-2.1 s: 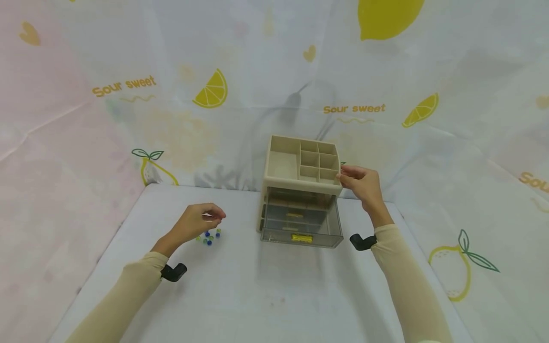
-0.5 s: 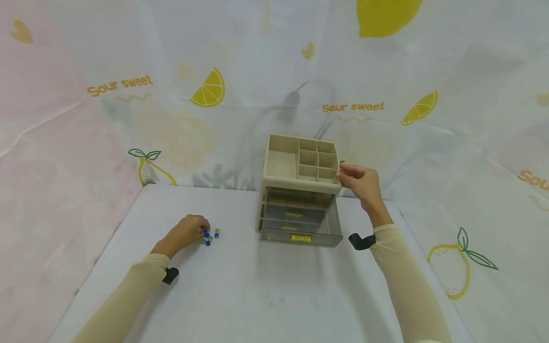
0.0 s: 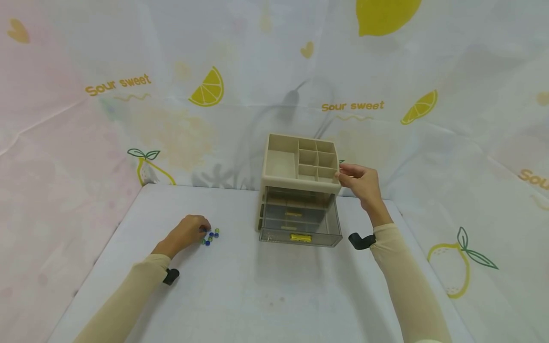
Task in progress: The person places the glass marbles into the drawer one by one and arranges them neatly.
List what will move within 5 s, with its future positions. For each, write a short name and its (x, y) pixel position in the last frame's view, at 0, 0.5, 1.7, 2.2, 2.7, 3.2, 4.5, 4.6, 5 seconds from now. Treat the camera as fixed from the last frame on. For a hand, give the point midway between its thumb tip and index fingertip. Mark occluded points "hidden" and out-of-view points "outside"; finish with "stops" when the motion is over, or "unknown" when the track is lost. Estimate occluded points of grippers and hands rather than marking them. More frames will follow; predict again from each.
blue glass marble: (203, 229) (207, 226) (224, 213) (238, 205) (252, 201) (264, 204) (281, 220) (282, 222) hidden
left hand: (202, 233) (201, 229) (219, 214) (232, 205) (246, 202) (257, 206) (279, 224) (279, 226) (280, 232)

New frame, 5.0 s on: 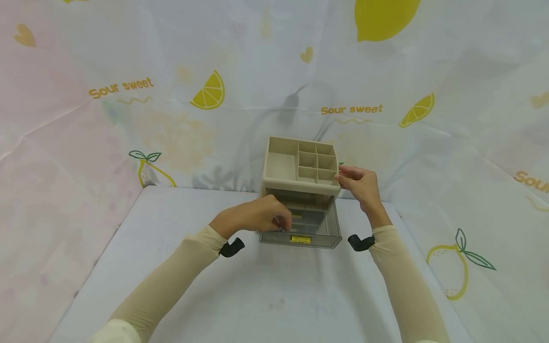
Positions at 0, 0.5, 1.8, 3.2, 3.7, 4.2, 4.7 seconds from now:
left hand: (279, 233) (280, 233) (280, 234) (273, 214) (246, 208) (224, 226) (214, 230)

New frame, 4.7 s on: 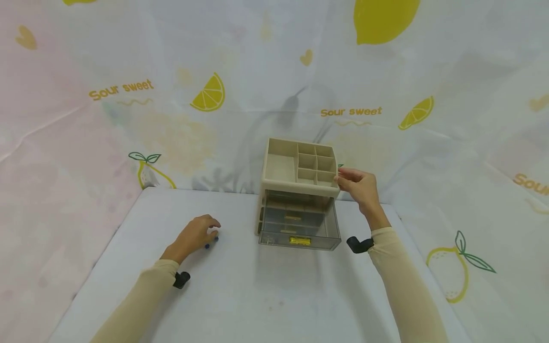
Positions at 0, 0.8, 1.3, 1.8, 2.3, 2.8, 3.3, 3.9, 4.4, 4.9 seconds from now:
yellow-green glass marble: hidden (217, 235) (217, 234) (217, 235) (219, 234) (228, 227) (238, 220) (249, 214) (257, 208) (261, 205)
blue glass marble: (216, 238) (216, 242) (215, 250) (215, 252) (215, 252) (215, 252) (215, 252) (215, 252) (215, 252) hidden
left hand: (214, 232) (214, 235) (214, 237) (213, 237) (214, 236) (223, 230) (233, 221) (244, 216) (251, 210) (255, 205)

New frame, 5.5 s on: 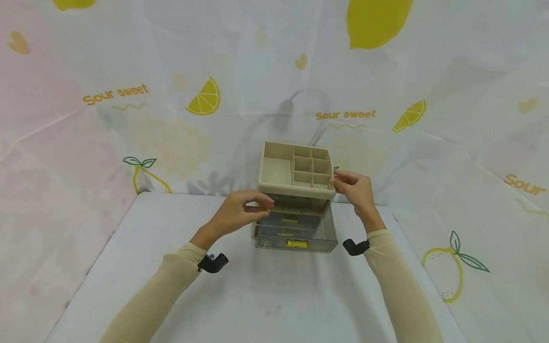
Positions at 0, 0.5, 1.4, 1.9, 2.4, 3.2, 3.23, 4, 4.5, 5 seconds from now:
yellow-green glass marble: (269, 211) (279, 217) (287, 231) hidden hidden hidden hidden hidden hidden hidden
left hand: (264, 211) (275, 218) (284, 234) (285, 236) (283, 238) (285, 238) (286, 238) (281, 220) (257, 210) (237, 213)

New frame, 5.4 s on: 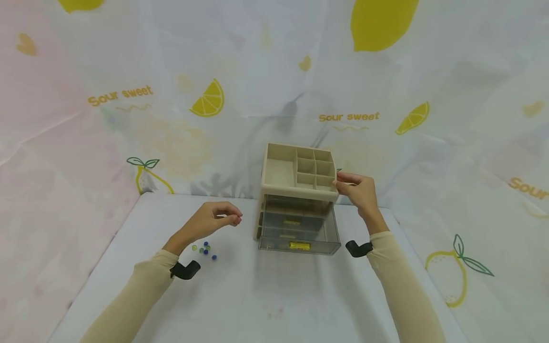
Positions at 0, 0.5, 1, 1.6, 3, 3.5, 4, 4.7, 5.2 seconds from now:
blue glass marble: (206, 244) (206, 244) (206, 244) hidden (209, 236) (211, 231) (217, 226) (235, 219) (248, 212)
blue glass marble: (206, 252) (206, 252) (206, 252) (206, 252) (198, 270) (198, 270) (198, 270) hidden hidden
left hand: (234, 218) (208, 222) (204, 239) (204, 244) (204, 240) (208, 236) (215, 229) (231, 219) (243, 213)

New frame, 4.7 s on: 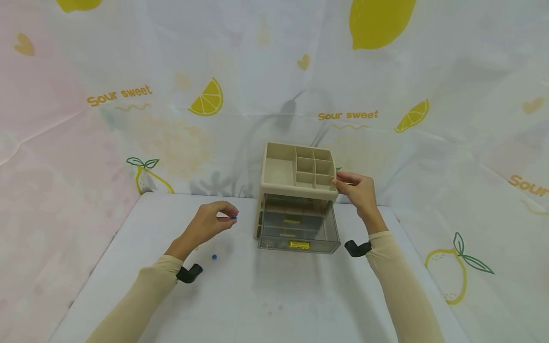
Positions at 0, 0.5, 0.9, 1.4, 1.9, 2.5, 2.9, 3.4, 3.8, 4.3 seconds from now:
blue glass marble: (234, 218) (247, 211) (259, 208) (273, 211) (287, 220) (294, 229) (294, 234) hidden hidden hidden
left hand: (230, 219) (243, 212) (254, 210) (269, 212) (283, 222) (291, 232) (291, 238) stops

